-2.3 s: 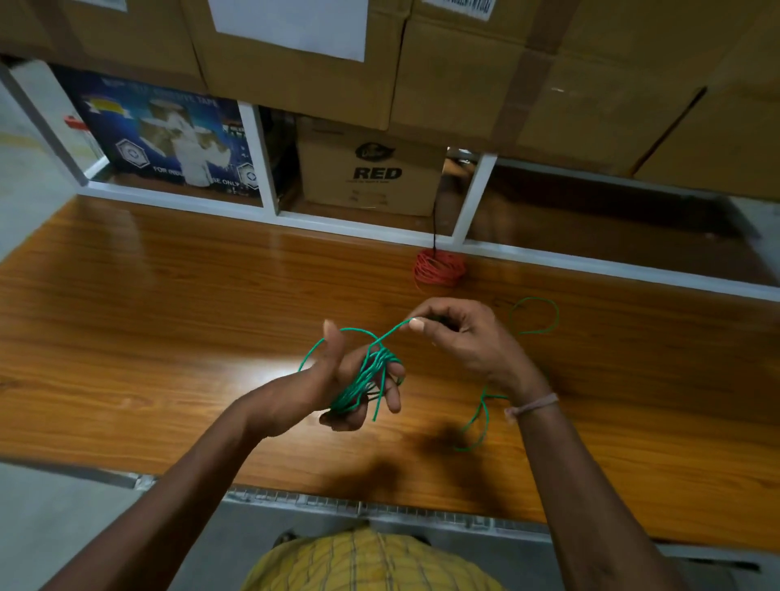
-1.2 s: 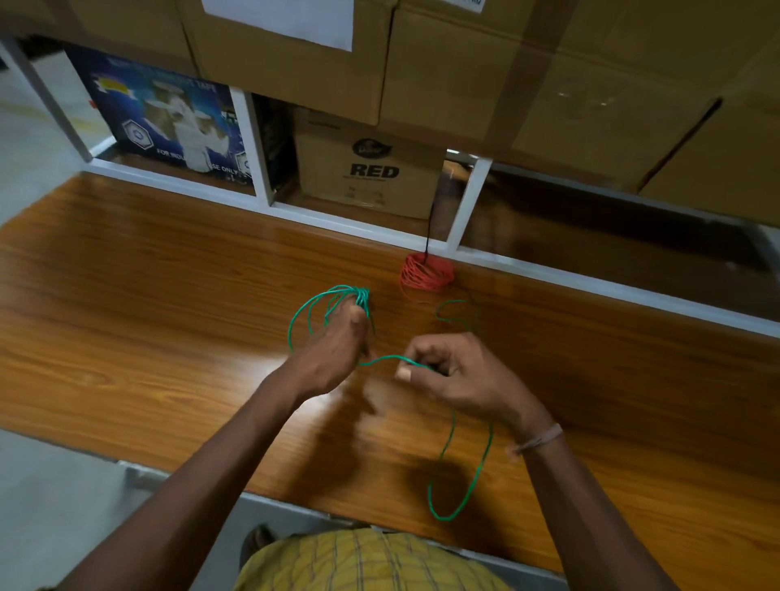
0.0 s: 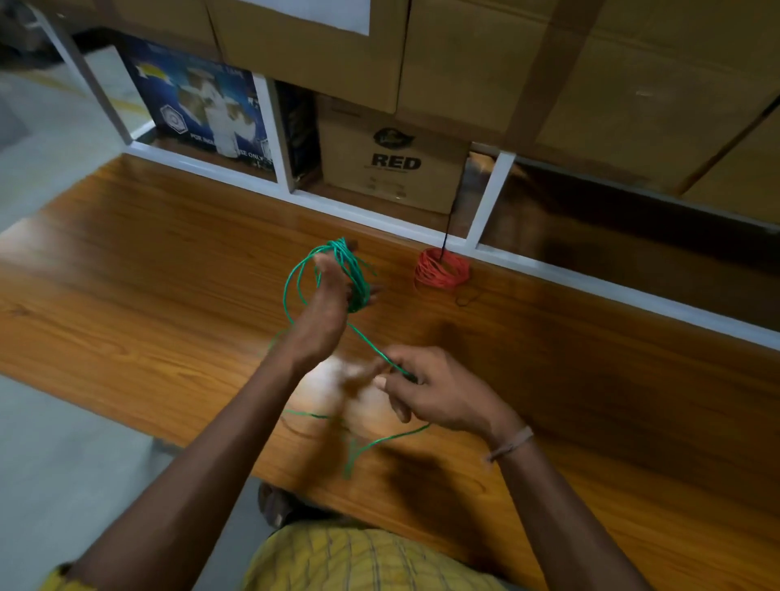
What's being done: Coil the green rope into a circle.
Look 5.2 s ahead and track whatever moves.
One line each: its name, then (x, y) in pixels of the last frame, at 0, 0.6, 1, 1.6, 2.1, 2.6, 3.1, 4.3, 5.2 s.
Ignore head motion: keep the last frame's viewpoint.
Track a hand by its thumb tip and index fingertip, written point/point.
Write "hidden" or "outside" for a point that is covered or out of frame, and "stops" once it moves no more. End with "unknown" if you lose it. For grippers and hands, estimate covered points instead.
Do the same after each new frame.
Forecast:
green rope: (344, 271) (357, 324) (336, 282) (338, 306) (346, 307) (315, 270) (343, 350) (356, 326) (375, 337)
left hand: (341, 253)/(355, 244) (316, 263)/(397, 320) (243, 227)/(366, 250) (328, 285)/(369, 306) (245, 240)/(396, 293) (302, 255)/(336, 246) (320, 301)/(373, 359) (380, 352)/(369, 333) (355, 300)/(365, 334)
right hand: (382, 376)/(372, 375) (425, 266)/(421, 277) (359, 351)/(344, 363) (406, 331)/(406, 346) (386, 323)/(380, 348) (351, 387)/(341, 391) (425, 306)/(424, 310) (390, 302)/(395, 296) (421, 315)/(378, 329)

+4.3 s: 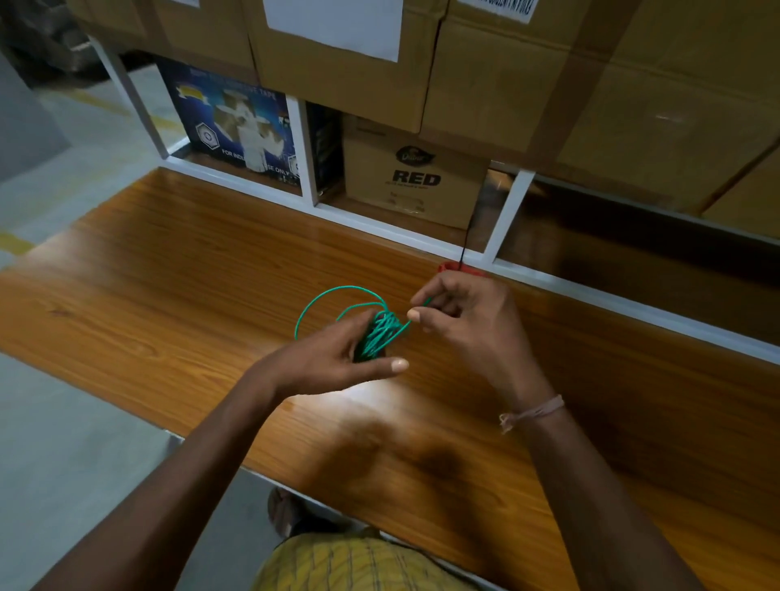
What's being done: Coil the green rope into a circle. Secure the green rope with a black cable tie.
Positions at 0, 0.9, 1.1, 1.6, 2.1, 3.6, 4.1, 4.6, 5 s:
green rope: (380, 333) (399, 344) (392, 345) (393, 343) (386, 339) (362, 360) (370, 361) (373, 361) (378, 359)
black cable tie: hidden hidden hidden hidden hidden hidden (386, 339) (381, 323) hidden
left hand: (404, 358)/(392, 340) (382, 308)/(391, 340) (382, 299)/(393, 326) (387, 294)/(377, 321) (373, 299)/(367, 309) (352, 324)/(345, 331) (363, 324)/(356, 333) (370, 323)/(363, 333) (376, 319)/(367, 327)
right hand: (414, 311)/(419, 305) (443, 325)/(400, 337) (418, 329)/(396, 346) (399, 337)/(412, 338) (399, 338)/(409, 333) (438, 365)/(440, 371) (402, 343)/(393, 338) (402, 354)/(389, 328) (398, 351)/(402, 345)

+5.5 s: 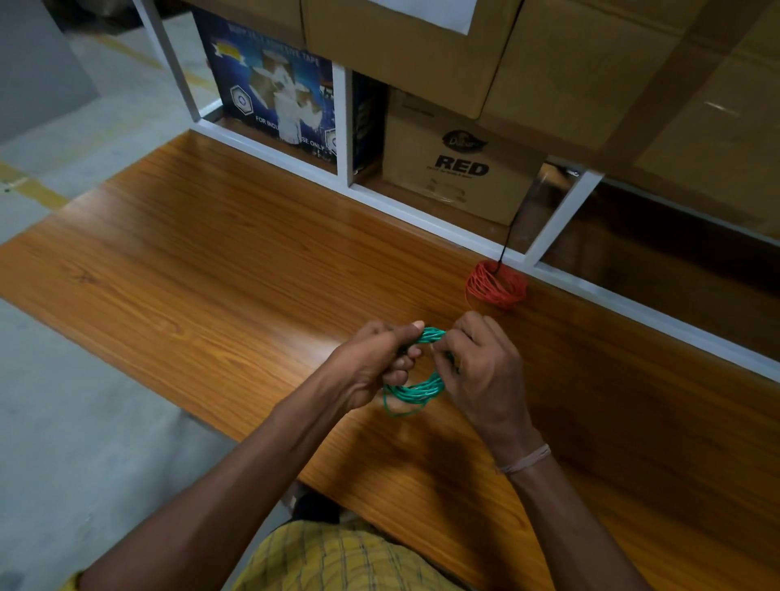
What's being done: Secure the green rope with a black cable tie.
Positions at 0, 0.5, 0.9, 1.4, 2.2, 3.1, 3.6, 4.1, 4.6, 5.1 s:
green rope: (417, 370) (421, 364) (423, 361) (425, 366) (428, 366) (431, 367) (438, 370) (433, 380) (426, 380) (417, 371)
black cable tie: hidden hidden hidden hidden (436, 312) (439, 322) (446, 326) (447, 333) (447, 339) (446, 329)
left hand: (423, 324)/(423, 342) (427, 320)/(430, 328) (426, 316)/(433, 329) (427, 324)/(432, 323) (421, 321)/(425, 314) (424, 323)/(430, 316) (434, 329)/(442, 325) (434, 337)/(446, 334) (439, 339)/(446, 335) (437, 332)/(434, 333)
right hand: (444, 341)/(452, 353) (444, 336)/(449, 337) (447, 325)/(449, 326) (442, 320)/(453, 304) (446, 330)/(446, 327) (453, 332)/(453, 330) (453, 334)/(463, 328) (451, 345)/(454, 328) (457, 333)/(457, 339) (462, 317)/(460, 323)

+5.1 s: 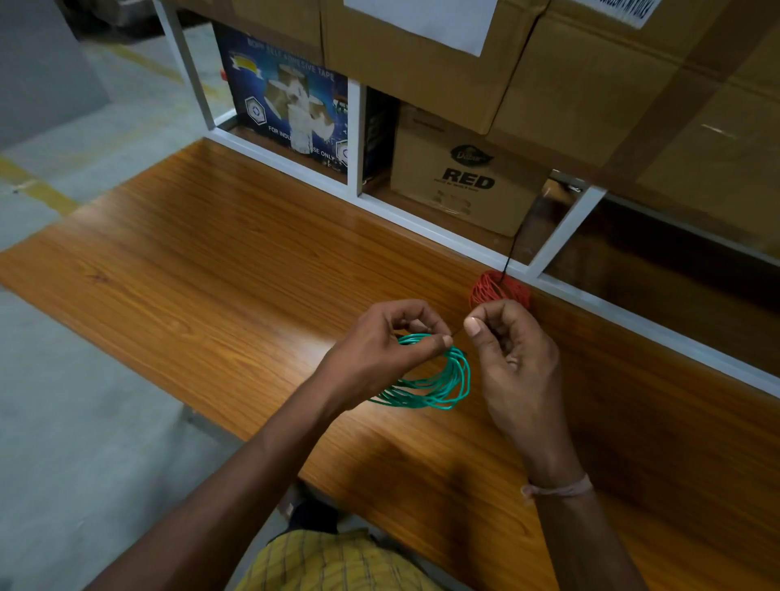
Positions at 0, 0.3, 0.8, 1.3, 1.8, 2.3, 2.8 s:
green rope: (428, 374) (428, 370) (427, 361) (522, 358) (568, 325) stops
black cable tie: (457, 334) (454, 330) (433, 305) (531, 331) (576, 304) (556, 310) (556, 309)
left hand: (447, 336)/(445, 337) (446, 335)/(443, 339) (432, 320)/(432, 321) (471, 317)/(482, 325) (501, 329)/(519, 292) (486, 350)/(499, 308) (489, 355)/(504, 306)
right hand: (472, 322)/(470, 328) (469, 317)/(468, 323) (456, 321)/(461, 321) (537, 355)/(550, 349) (544, 328)/(577, 306) (519, 365)/(538, 334) (520, 354)/(541, 326)

